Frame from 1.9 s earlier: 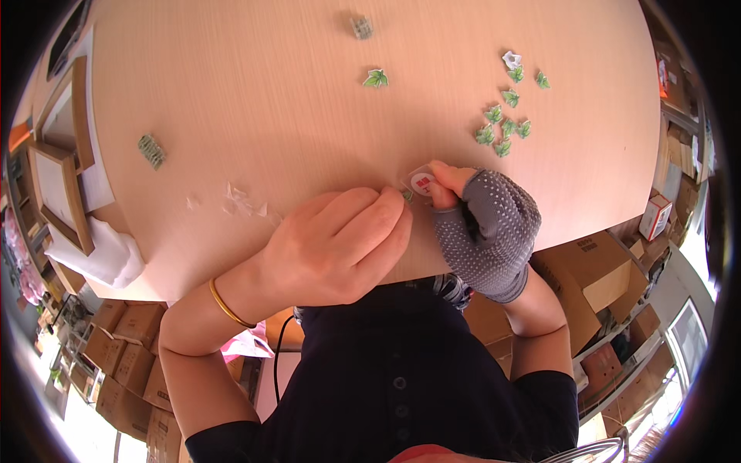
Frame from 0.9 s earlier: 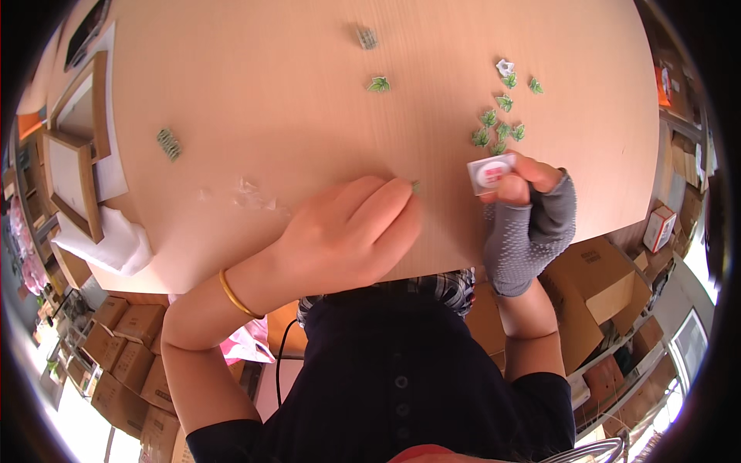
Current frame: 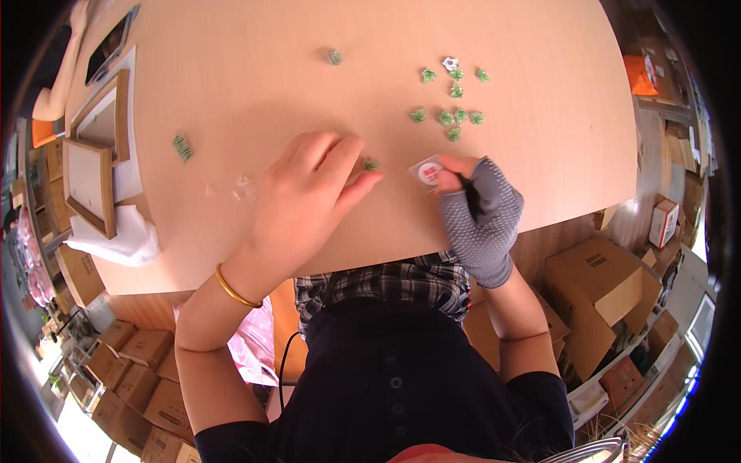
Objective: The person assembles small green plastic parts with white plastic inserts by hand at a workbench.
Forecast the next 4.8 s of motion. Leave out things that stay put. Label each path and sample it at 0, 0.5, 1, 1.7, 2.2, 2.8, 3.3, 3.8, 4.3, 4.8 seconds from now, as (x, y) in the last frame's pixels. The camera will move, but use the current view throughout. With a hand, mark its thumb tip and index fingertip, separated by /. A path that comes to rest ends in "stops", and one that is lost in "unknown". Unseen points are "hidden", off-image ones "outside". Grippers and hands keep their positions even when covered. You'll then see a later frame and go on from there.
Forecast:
clear square scraper with round white and red label: (428, 172) (403, 167) (399, 173) (395, 179) (399, 176) (400, 172) (400, 175) (393, 179) (396, 177) (399, 178)
small green plastic leaf: (369, 164) (381, 176) (386, 185) stops
left hand: (362, 170)/(365, 147) (362, 193)/(371, 180) (361, 213)/(374, 195) (369, 206)/(374, 200) (370, 205)/(375, 198) (363, 212)/(373, 196) (366, 212)/(374, 199) unknown
right hand: (437, 175)/(439, 163) (414, 170)/(415, 157) (410, 179)/(410, 165) (406, 188)/(405, 163) (406, 184)/(406, 160) (408, 181)/(410, 159) (408, 183)/(410, 161) (404, 183)/(401, 166) (407, 182)/(403, 167) (409, 179)/(409, 165)

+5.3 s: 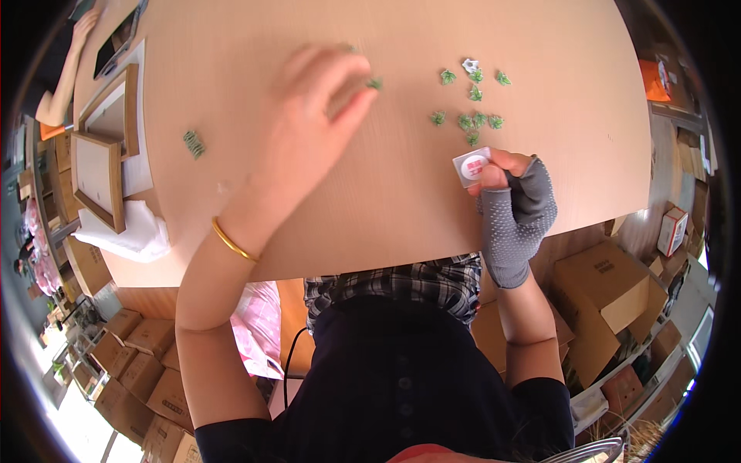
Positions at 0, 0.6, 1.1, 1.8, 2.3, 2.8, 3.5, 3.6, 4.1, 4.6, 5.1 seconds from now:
clear square scraper with round white and red label: (474, 167) (456, 167) (452, 164) (438, 168) (414, 183) stops
small green plastic leaf: (374, 84) (382, 54) stops
small green plastic leaf: hidden (345, 110) (345, 111) (390, 185) (394, 189) stops
left hand: (371, 99)/(366, 83) (358, 112)/(351, 100) (341, 114)/(354, 101) (376, 194)/(384, 179) (372, 208)/(381, 196) (377, 216)/(384, 202) stops
right hand: (488, 167)/(486, 151) (465, 168)/(464, 151) (462, 166)/(460, 149) (445, 172)/(449, 158) (421, 187)/(425, 175) (421, 191)/(423, 170) (423, 194)/(421, 166) stops

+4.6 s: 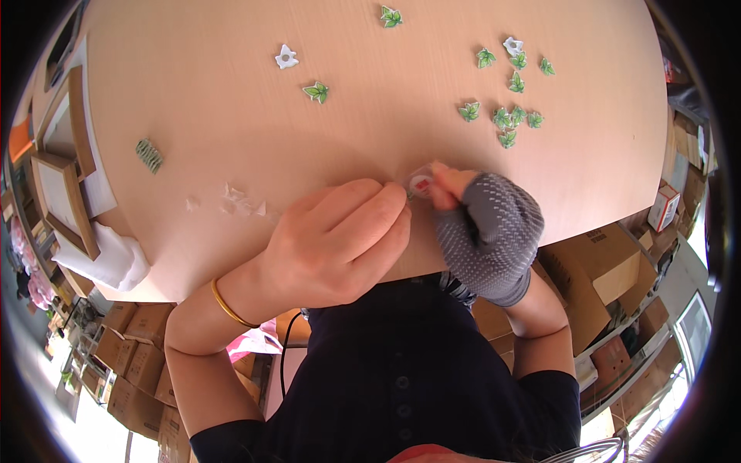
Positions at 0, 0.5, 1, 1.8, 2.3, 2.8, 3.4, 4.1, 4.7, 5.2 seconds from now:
clear square scraper with round white and red label: (421, 183) (426, 180) (421, 179) (419, 182) (518, 172) (491, 179) (442, 181) (418, 193) stops
small green plastic leaf: (409, 196) (406, 192) (404, 191) (405, 193) (422, 126) (369, 93) stops
small green plastic leaf: (316, 91) (316, 91) (316, 91) (316, 91) (316, 91) (311, 85) (354, 142) (396, 202) stops
left hand: (383, 217)/(391, 208) (380, 215)/(388, 206) (379, 211)/(384, 206) (379, 212)/(386, 205) (391, 132)/(389, 121) (317, 95)/(318, 78) (377, 214)/(390, 193) (372, 221)/(385, 207) (377, 223)/(386, 218) (377, 228)/(385, 220)
right hand: (435, 200)/(435, 168) (436, 198)/(434, 165) (430, 187)/(430, 169) (433, 199)/(430, 174) (533, 175)/(529, 156) (503, 183)/(504, 161) (448, 188)/(452, 160) (428, 201)/(427, 167) (433, 202)/(422, 173) (430, 201)/(416, 171)

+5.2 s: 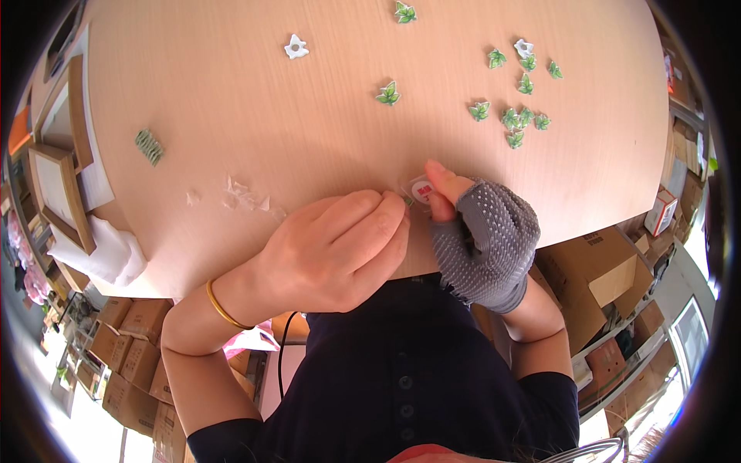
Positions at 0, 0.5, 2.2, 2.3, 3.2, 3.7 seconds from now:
clear square scraper with round white and red label: (423, 190) (423, 188) (465, 194) (458, 195) (413, 201) (410, 205)
small green plastic leaf: (406, 201) (407, 199) (441, 172) stops
small green plastic leaf with white back: (296, 47) (296, 47) hidden hidden (398, 211) (396, 212)
left hand: (382, 225)/(391, 217) (382, 221)/(392, 214) (357, 197)/(375, 183) (359, 203)/(379, 188) (362, 242)/(380, 222) (374, 228)/(384, 225)
right hand: (436, 200)/(424, 168) (437, 195)/(430, 167) (470, 189)/(480, 158) (465, 191)/(476, 160) (428, 209)/(418, 181) (424, 213)/(415, 184)

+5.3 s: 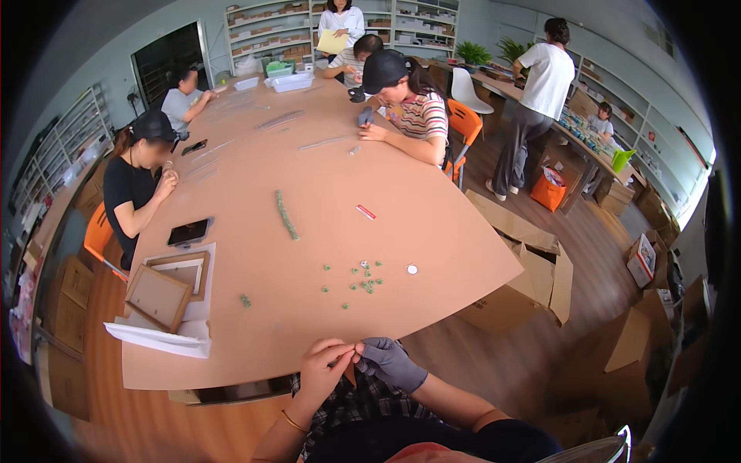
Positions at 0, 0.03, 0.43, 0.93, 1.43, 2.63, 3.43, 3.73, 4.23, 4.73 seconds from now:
small green plastic leaf with white back: (354, 351) (353, 350) (344, 356) (344, 347) (354, 323) (365, 333) (253, 301) (254, 302) hidden hidden
left hand: (349, 352)/(348, 344) (348, 352)/(348, 344) (336, 356)/(334, 352) (338, 353)/(336, 347) (318, 322)/(314, 319) (256, 307)/(251, 290) (253, 313)/(250, 293) (254, 314)/(250, 294) (243, 301)/(241, 290) (331, 319)/(330, 316)
right hand: (360, 346)/(354, 353) (359, 346)/(353, 353) (350, 350)/(346, 356) (352, 345)/(348, 350) (358, 320)/(349, 319) (367, 334)/(359, 328) (260, 309)/(259, 303) (260, 309)/(259, 301) (357, 278)/(352, 269) (351, 321)/(352, 315)

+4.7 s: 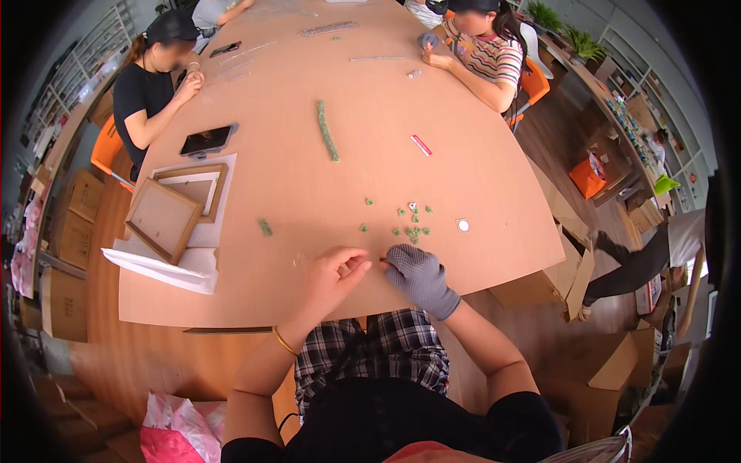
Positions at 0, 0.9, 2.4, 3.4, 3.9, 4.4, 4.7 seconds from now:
small green plastic leaf: (364, 227) (364, 227) (364, 227) (371, 223) (364, 258) (381, 278) (380, 279)
small green plastic leaf: (383, 259) (389, 287) hidden hidden hidden hidden hidden
left hand: (365, 263)/(364, 258) (379, 291)/(381, 285) (270, 241)/(268, 224) (297, 241)/(295, 221) (360, 256)/(360, 252) (373, 277)/(372, 270) (369, 280)/(372, 279)
right hand: (386, 268)/(387, 261) (386, 291)/(380, 291) (303, 234)/(300, 228) (374, 228)/(374, 220) (370, 263)/(368, 251) (385, 277)/(375, 274) (387, 280)/(377, 276)

